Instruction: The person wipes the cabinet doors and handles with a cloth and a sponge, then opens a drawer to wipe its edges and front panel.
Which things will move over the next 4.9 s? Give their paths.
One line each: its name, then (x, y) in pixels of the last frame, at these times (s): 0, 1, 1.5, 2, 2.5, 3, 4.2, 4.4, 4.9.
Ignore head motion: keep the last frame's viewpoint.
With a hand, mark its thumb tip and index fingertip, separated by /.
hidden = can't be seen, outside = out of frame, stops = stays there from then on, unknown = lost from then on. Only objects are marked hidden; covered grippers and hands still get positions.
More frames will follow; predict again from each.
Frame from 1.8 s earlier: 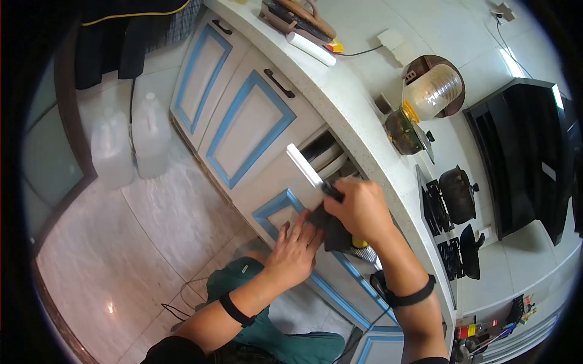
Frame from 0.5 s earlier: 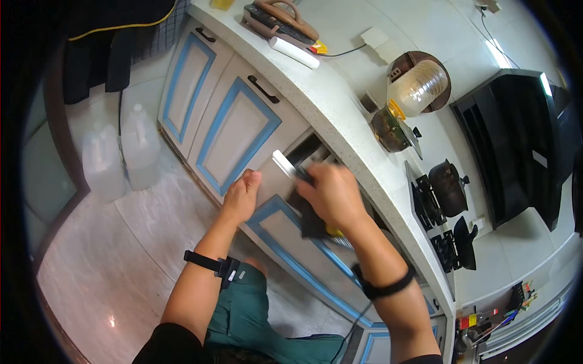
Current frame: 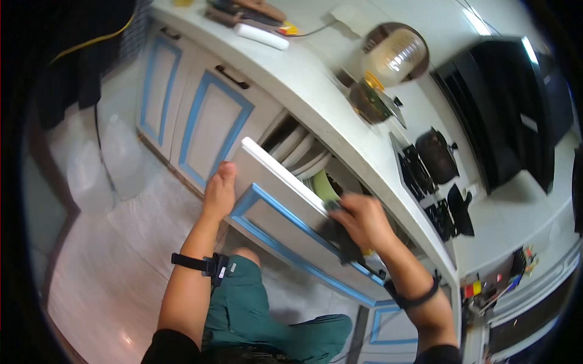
white drawer with blue trim: (302, 227) (316, 262) (367, 274) (373, 277) (373, 279) (373, 282) (374, 281) stops
gray cloth and yellow sponge: (346, 237) (377, 242) (421, 290) (419, 285) (420, 286) (432, 317) (429, 302) (423, 303) (420, 303)
left hand: (229, 163)/(233, 168) (209, 152)/(210, 151) (240, 146)/(230, 126) (370, 225)/(360, 215) stops
right hand: (334, 216)/(340, 211) (343, 231)/(349, 228) (414, 289)/(416, 282) (404, 281)/(408, 276) (412, 282)/(410, 277) (443, 306)/(441, 306) (433, 302)/(436, 297) (428, 300)/(432, 297) (424, 300)/(427, 297)

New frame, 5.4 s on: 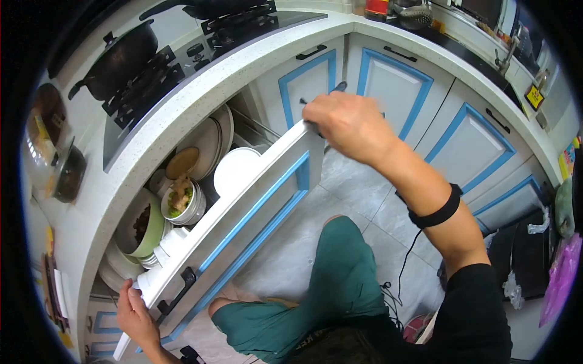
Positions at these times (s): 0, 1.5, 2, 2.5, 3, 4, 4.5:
white drawer with blue trim: (221, 253) (221, 254) (209, 253) (209, 254) (208, 249) (215, 262) (215, 262)
gray cloth and yellow sponge: (323, 118) (280, 175) (257, 209) (258, 210) (298, 214) (259, 267) (260, 242)
left hand: (129, 289)/(128, 281) (127, 287)/(129, 282) (124, 285)/(135, 298) (127, 286)/(136, 299) (127, 284)/(133, 293) (247, 287)/(244, 273) (187, 275)/(180, 262)
right hand: (319, 122)/(315, 120) (280, 174)/(271, 164) (258, 196)/(252, 190) (261, 180)/(260, 171) (327, 179)/(316, 170) (276, 265)/(267, 221) (261, 241)/(267, 222)

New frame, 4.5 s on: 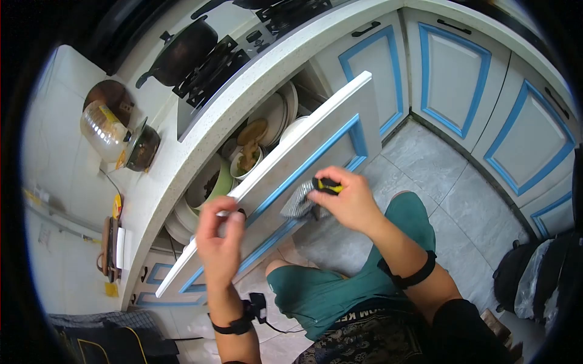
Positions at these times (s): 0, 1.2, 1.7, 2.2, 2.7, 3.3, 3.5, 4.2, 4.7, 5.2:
gray cloth and yellow sponge: (308, 196) (321, 154) (281, 192) (252, 208) (373, 165) (339, 166) (320, 166) (329, 146) (319, 160) (334, 144)
left hand: (237, 216)/(233, 204) (206, 207)/(211, 222) stops
right hand: (308, 194)/(316, 179) (316, 153)/(320, 148) (281, 185)/(286, 180) (261, 200)/(265, 194) (394, 137)/(385, 139) (337, 150)/(335, 146) (316, 165)/(321, 153) (322, 139)/(329, 122) (315, 151)/(316, 141) (332, 134)/(332, 125)

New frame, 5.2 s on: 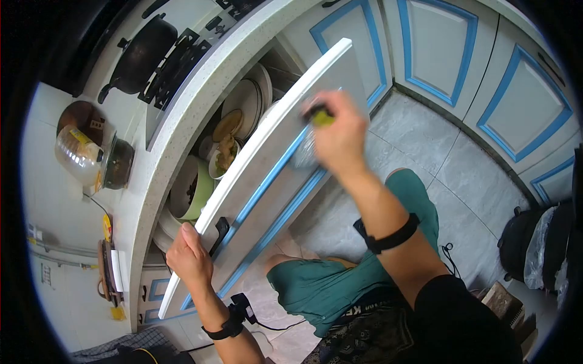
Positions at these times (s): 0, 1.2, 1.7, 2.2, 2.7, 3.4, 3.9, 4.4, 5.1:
white drawer with blue trim: (251, 207) (249, 202) (250, 198) (251, 190) (253, 187) (251, 183) (250, 187) (250, 189) (243, 199)
gray cloth and yellow sponge: (315, 127) (290, 144) (281, 166) (313, 123) (339, 90) (327, 105) (341, 87) (320, 97) (272, 164)
right hand: (311, 116)/(310, 105) (280, 130)/(283, 123) (281, 149)/(279, 148) (314, 105)/(316, 107) (326, 86)/(324, 90) (324, 87)/(321, 88) (326, 82)/(325, 81) (307, 98)/(307, 97) (276, 142)/(277, 144)

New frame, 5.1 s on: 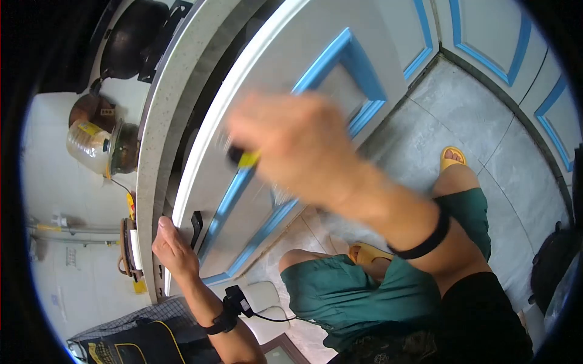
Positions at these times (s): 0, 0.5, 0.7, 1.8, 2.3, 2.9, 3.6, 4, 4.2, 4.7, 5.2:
white drawer with blue trim: (241, 189) (240, 182) (239, 184) (210, 218) (198, 241) (201, 246) (198, 250) (200, 249) (197, 251) (201, 247) (201, 246)
gray cloth and yellow sponge: (248, 159) (299, 97) (267, 119) (266, 68) (231, 126) (232, 167) (217, 222) (193, 210) (219, 203) (212, 213) (208, 211)
right hand: (253, 126)/(255, 128) (288, 82)/(291, 74) (252, 112)/(258, 112) (255, 76)/(222, 62) (226, 118)/(197, 110) (234, 152)/(203, 160) (211, 203)/(195, 212) (177, 194)/(171, 194) (206, 183)/(195, 189) (209, 191)/(189, 202) (202, 187)/(188, 199)

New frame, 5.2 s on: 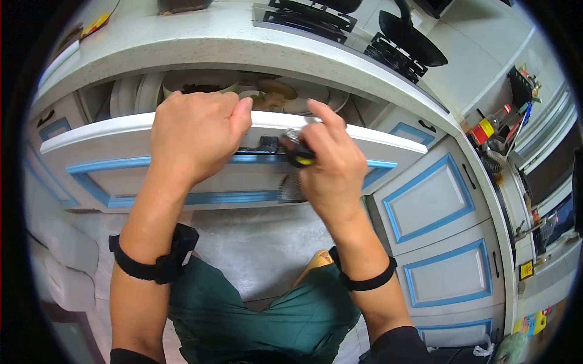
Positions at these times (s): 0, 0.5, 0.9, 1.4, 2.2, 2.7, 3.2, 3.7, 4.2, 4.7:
white drawer with blue trim: (239, 168) (240, 171) (236, 170) (256, 169) (300, 167) stops
gray cloth and yellow sponge: (298, 159) (290, 168) (289, 167) (371, 169) (390, 184) (347, 162) (342, 168) (401, 171) (388, 174) (408, 172)
right hand: (317, 146)/(316, 142) (312, 152)/(308, 145) (304, 149)/(308, 142) (358, 149)/(376, 153) (415, 167)/(414, 166) (336, 163)/(337, 142) (353, 164)/(358, 146) (406, 171)/(412, 157) (387, 173)/(390, 161) (417, 166)/(420, 153)

